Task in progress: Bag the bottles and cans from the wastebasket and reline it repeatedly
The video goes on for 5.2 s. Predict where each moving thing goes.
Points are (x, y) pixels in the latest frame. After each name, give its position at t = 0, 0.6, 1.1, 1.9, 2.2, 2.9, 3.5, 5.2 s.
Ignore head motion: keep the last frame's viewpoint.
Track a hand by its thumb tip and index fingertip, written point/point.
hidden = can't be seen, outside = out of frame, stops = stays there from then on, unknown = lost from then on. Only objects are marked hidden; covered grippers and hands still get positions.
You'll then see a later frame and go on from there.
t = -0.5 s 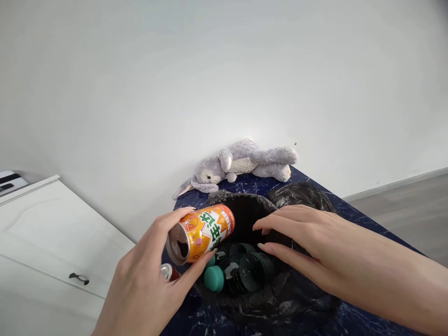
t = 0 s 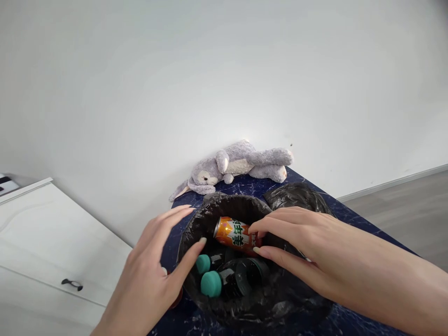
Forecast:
orange soda can: (175, 295) (162, 289) (125, 246) (224, 204) (236, 199) (243, 245) stops
left hand: (198, 240)/(192, 210) (165, 282)/(158, 263) (119, 250)/(111, 244) (232, 228)/(204, 204) (225, 228)/(206, 189) (186, 215)/(200, 204) (195, 219)/(205, 206) (198, 210)/(202, 213)
right hand: (261, 250)/(249, 239) (263, 253)/(249, 241) (261, 256)/(247, 248) (220, 226)/(212, 201) (230, 216)/(232, 180) (235, 220)/(230, 211) (230, 219)/(225, 223) (250, 186)/(251, 183)

